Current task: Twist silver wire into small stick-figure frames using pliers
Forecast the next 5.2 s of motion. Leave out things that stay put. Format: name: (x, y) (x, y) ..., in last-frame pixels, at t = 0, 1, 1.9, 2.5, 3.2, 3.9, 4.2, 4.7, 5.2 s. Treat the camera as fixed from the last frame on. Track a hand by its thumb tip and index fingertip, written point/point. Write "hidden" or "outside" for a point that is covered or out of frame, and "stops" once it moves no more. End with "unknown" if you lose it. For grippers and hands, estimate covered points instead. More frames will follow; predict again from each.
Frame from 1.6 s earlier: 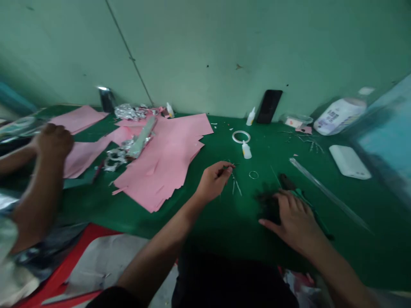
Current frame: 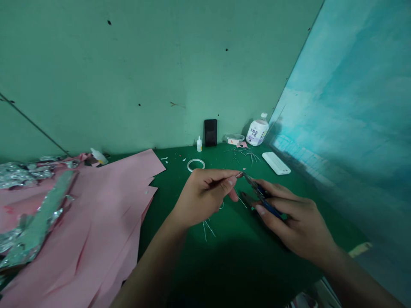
blue-handled pliers: (262, 195) (262, 196) (263, 177) (269, 175) (261, 191) (251, 183) (248, 175) stops
long looped silver wire: (234, 177) (234, 178) (217, 183) (216, 191) (229, 194) (219, 208) (225, 198) (247, 190) (235, 153)
left hand: (237, 179)/(245, 175) (238, 179)/(246, 175) (219, 190)/(227, 184) (209, 200)/(221, 195) (235, 179)/(239, 184) (237, 173)/(238, 180) (230, 172)/(233, 173) (228, 173)/(229, 170) (229, 171)/(228, 174)
right hand: (259, 206)/(256, 215) (257, 204)/(273, 223) (261, 186)/(267, 198) (266, 184)/(278, 200) (259, 197)/(275, 212) (259, 191)/(263, 197) (264, 183)/(264, 187) (254, 183)/(256, 184) (258, 186)/(260, 188)

